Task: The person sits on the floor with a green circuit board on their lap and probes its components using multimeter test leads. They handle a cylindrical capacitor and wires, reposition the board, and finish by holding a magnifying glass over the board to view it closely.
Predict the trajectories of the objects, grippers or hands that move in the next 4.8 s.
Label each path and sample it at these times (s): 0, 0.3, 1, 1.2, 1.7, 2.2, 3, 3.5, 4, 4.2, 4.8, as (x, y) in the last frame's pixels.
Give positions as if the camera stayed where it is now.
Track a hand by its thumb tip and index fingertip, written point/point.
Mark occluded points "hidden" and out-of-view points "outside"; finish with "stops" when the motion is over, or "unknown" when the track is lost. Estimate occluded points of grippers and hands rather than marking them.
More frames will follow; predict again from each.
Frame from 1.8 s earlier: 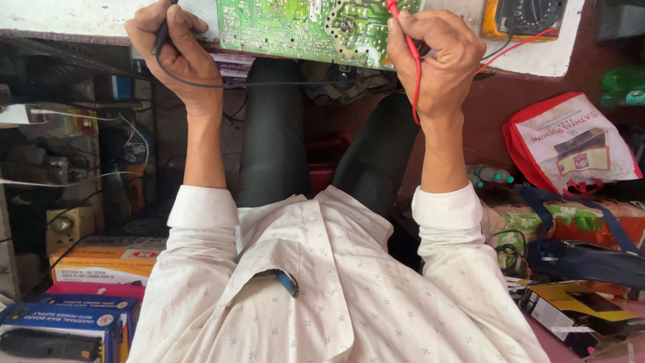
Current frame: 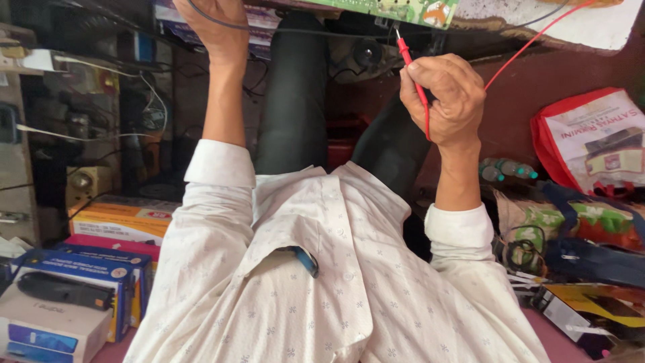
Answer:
red multimeter probe: (409, 63) (408, 63) (404, 61) (405, 60) (411, 62) (414, 53) (397, 8) outside outside outside outside
right hand: (403, 69)/(416, 70) (401, 68)/(414, 68) (396, 63)/(410, 64) (398, 66)/(411, 65) (406, 67)/(418, 67) (409, 61)/(421, 60) (394, 20)/(403, 15) outside outside outside outside

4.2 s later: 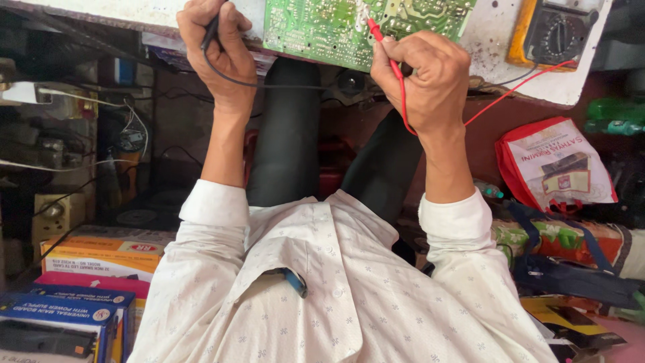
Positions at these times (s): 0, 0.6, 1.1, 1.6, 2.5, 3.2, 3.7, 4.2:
red multimeter probe: (382, 43) (363, 45) (377, 45) (377, 41) (374, 12) (358, 18) (521, 81) (430, 146)
black multimeter probe: (213, 28) (190, 14) (211, 22) (210, 24) (213, 20) (192, 15) (183, 25) hidden
left hand: (227, 9)/(221, 9) (197, 10)/(189, 8) (220, 10)/(216, 7) (224, 7)/(218, 5) (222, 8)/(217, 5) (200, 8)/(195, 6) (203, 6)/outside (384, 162)/(372, 148)
right hand: (381, 48)/(389, 52) (357, 48)/(367, 48) (371, 45)/(385, 55) (373, 44)/(385, 56) (370, 20)/(381, 20) (352, 28)/(361, 21) (517, 89)/(529, 84) (439, 159)/(429, 148)

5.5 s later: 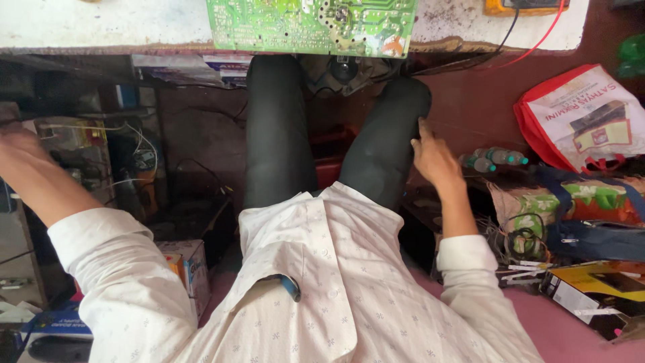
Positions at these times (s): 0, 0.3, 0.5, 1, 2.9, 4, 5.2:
white cylindrical capacitor with wires: hidden hidden hidden hidden hidden (27, 312) (275, 129)
right hand: (412, 141)/(422, 117) (393, 141)/(420, 122) (390, 136)/(420, 119) (387, 134)/(420, 115) (383, 149)/(384, 148) (339, 153)/(345, 138) (431, 99)/(414, 80)

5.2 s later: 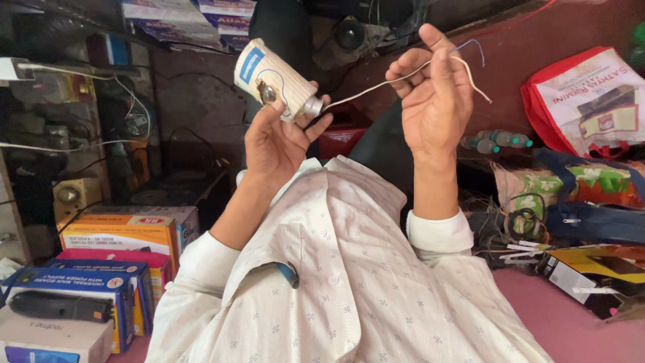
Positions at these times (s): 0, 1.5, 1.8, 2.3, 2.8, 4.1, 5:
white cylindrical capacitor with wires: (276, 83) hidden (335, 63) (340, 55) (344, 49) hidden hidden
left hand: (278, 105)/(299, 86) (334, 38)/(358, 23) outside outside outside outside outside
right hand: (445, 53)/(428, 32) (415, 108)/(415, 84) (436, 70)/(430, 54) outside outside outside outside

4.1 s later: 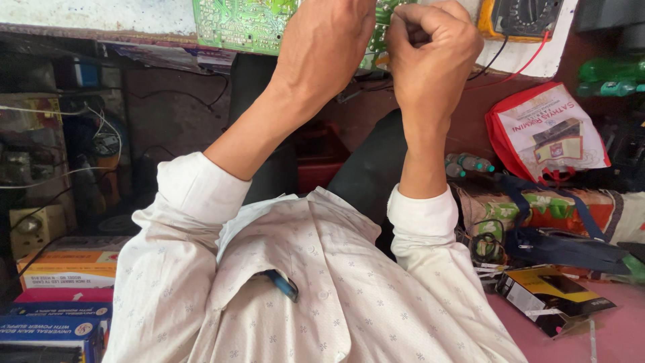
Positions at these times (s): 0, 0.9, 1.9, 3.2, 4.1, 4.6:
white cylindrical capacitor with wires: hidden hidden (327, 104) hidden (298, 173) (235, 196)
left hand: (371, 12)/(363, 3) (370, 15)/(364, 5) (367, 15)/(360, 9) (376, 38)/(361, 39) (309, 164)/(314, 133) (247, 183)/(250, 162)
right hand: (396, 17)/(401, 11) (397, 16)/(401, 8) (395, 18)/(399, 11) (405, 44)/(406, 54) (491, 120)/(493, 118) (287, 185)/(278, 137)

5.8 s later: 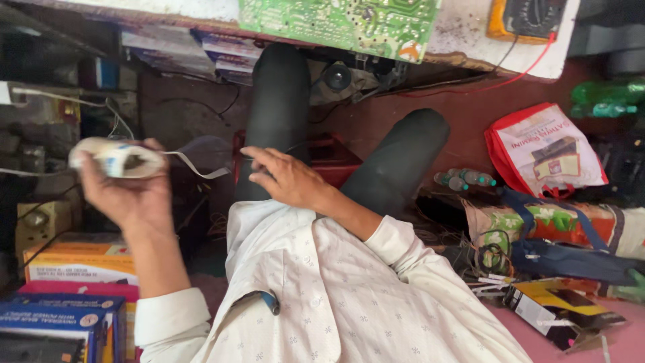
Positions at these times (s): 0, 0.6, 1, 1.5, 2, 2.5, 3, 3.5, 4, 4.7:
green circuit board: (338, 22) (338, 22) (338, 22) (338, 22) (338, 22) (350, 23) (373, 27) (371, 31) (366, 33) (365, 33)
left hand: (78, 158)/(97, 144) outside outside (50, 155)/(21, 154) (250, 62)/(221, 26) (274, 22)/(254, 6) (315, 33)/(317, 9) (315, 41)/(321, 24) (310, 40)/(312, 23) (308, 40)/(313, 24)
right hand: (254, 179)/(245, 151) (295, 173)/(288, 151) (295, 175)/(289, 151) (304, 165)/(299, 148) (339, 149)/(336, 135) (388, 104)/(395, 89) (434, 69)/(447, 44) (433, 69)/(439, 45) stops

